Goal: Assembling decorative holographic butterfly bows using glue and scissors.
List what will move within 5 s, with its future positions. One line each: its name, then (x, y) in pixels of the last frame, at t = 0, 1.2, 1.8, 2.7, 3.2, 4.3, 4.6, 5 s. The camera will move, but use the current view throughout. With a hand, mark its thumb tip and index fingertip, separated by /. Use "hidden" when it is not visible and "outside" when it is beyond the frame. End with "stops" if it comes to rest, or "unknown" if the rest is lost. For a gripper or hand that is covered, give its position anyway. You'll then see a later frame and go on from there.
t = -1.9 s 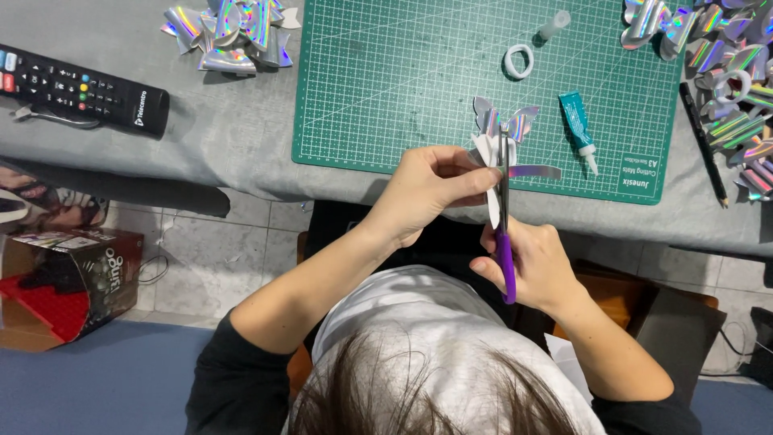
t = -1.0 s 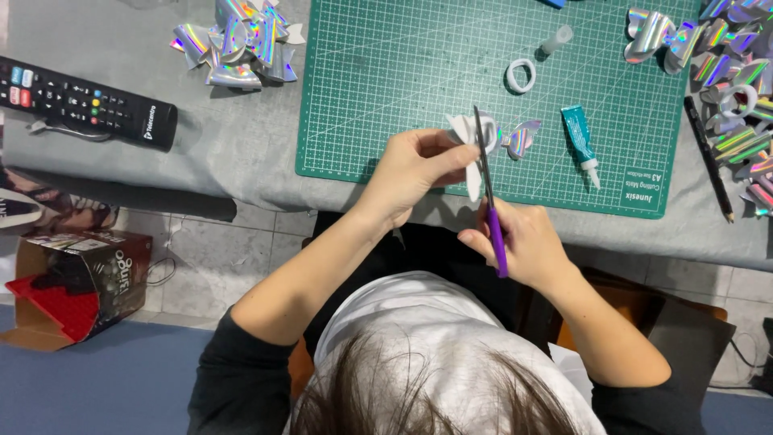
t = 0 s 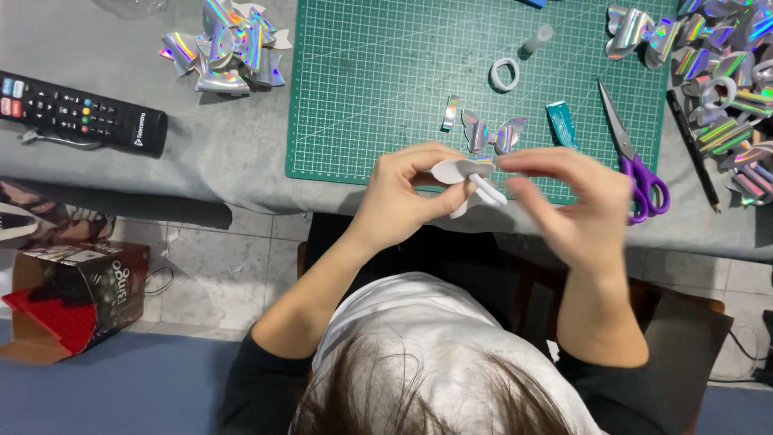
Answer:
holographic bow with white hair tie: (466, 179) (462, 186) (465, 185) (466, 193) (466, 208) (475, 225) (477, 230) (472, 243)
left hand: (467, 189)/(475, 170) (458, 196)/(458, 186) (457, 190)/(462, 181) (462, 202)/(469, 181) (467, 213)/(476, 191) (472, 223)/(475, 204) (468, 227)/(478, 209) (464, 239)/(475, 224)
right hand: (509, 180)/(512, 161) (488, 197)/(485, 179) (479, 188)/(486, 179) (482, 192)/(498, 191) (482, 206)/(495, 205) (499, 213)/(513, 200) (495, 222)/(507, 209) (488, 233)/(502, 228)

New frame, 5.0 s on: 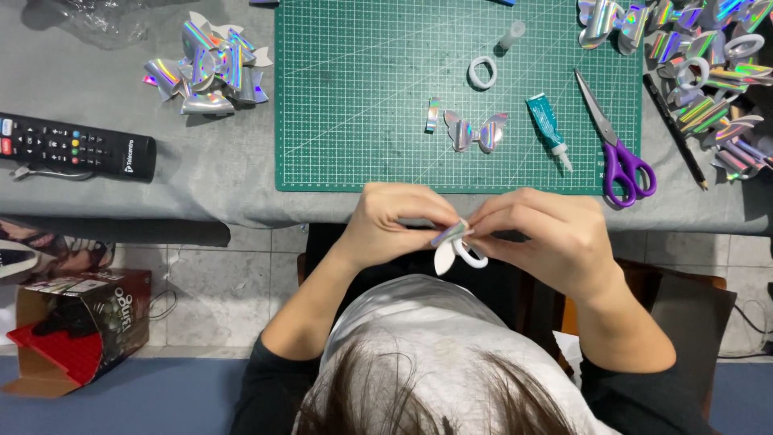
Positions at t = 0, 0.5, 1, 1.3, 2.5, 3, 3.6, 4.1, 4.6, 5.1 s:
teal glue tube: (547, 129) (547, 129) (573, 114) (594, 188) (546, 177) (548, 178) (551, 180) stops
holographic bow with white hair tie: (454, 240) (458, 222) (462, 223) (467, 231) (476, 257) (478, 257) (480, 260) (480, 262) stops
left hand: (447, 237)/(456, 222) (445, 211)/(449, 200) (454, 211)/(454, 204) (463, 221)/(459, 213) (462, 245)/(468, 242) (464, 247)/(470, 243) (467, 248)/(472, 245) (470, 250)/(473, 248) stops
right hand: (468, 230)/(481, 224) (553, 134)/(565, 122) (561, 126)/(573, 123) (606, 199)/(585, 188) (542, 192)/(525, 200) (547, 194)/(527, 198) (552, 198)/(531, 203) (553, 195)/(532, 205) stops

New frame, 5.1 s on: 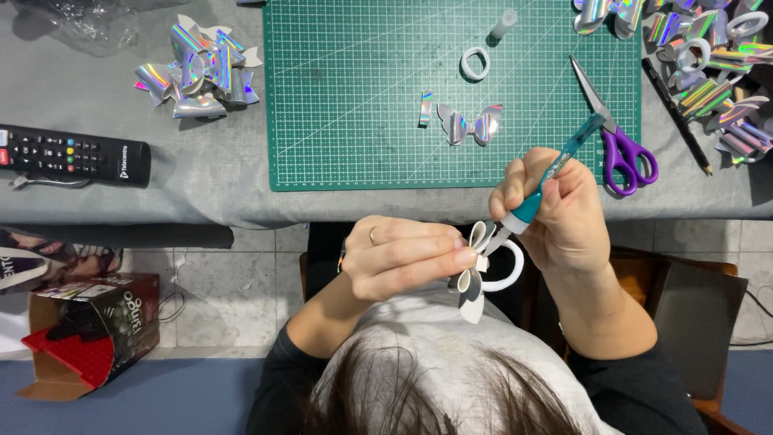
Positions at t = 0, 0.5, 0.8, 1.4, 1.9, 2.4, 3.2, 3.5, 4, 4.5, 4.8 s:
teal glue tube: (551, 174) (598, 91) (531, 120) (510, 131) stops
holographic bow with white hair tie: (478, 265) (454, 241) (446, 226) (441, 218) (441, 216) (438, 207) (440, 205) (440, 203) (441, 202) (442, 197) (453, 184)
left hand: (470, 253)/(469, 251) (462, 235)/(445, 219) (457, 229)/(439, 207) (461, 224)/(451, 202) (462, 227)/(452, 203) (455, 216)/(448, 186) (458, 210)/(456, 182) (459, 210)/(456, 179) (463, 217)/(460, 187) (466, 201)/(462, 187) (454, 185)/(461, 167)
right hand: (553, 189)/(533, 204) (614, 99)/(601, 109) (539, 118)/(553, 102) (510, 177)/(508, 163) (466, 222)/(481, 190) (469, 213)/(486, 199) (467, 209)/(484, 199) (466, 208)/(484, 198) (465, 206)/(485, 198) (464, 203)/(493, 191) (492, 176)/(524, 138)

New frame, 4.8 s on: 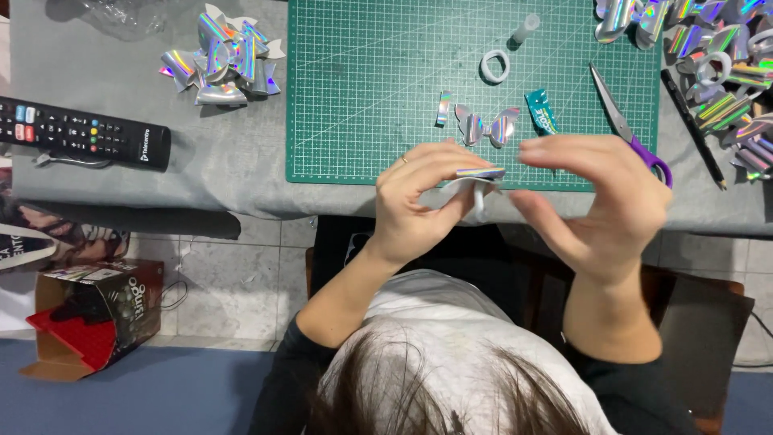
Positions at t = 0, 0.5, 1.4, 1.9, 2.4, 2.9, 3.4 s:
holographic bow with white hair tie: (476, 185) (462, 182) (464, 174) (457, 180) (468, 187) (448, 156) (440, 168)
left hand: (476, 186)/(485, 168) (474, 187)/(466, 171) (466, 185)/(459, 171) (466, 184)/(457, 176) (468, 188)/(467, 175) (457, 168)/(458, 157) (452, 178)/(455, 165)
right hand: (517, 178)/(553, 141) (481, 186)/(475, 168) (472, 177)/(456, 146) (470, 188)/(470, 164) (456, 174)/(468, 159) (459, 207)/(460, 162) (454, 183)/(463, 173)

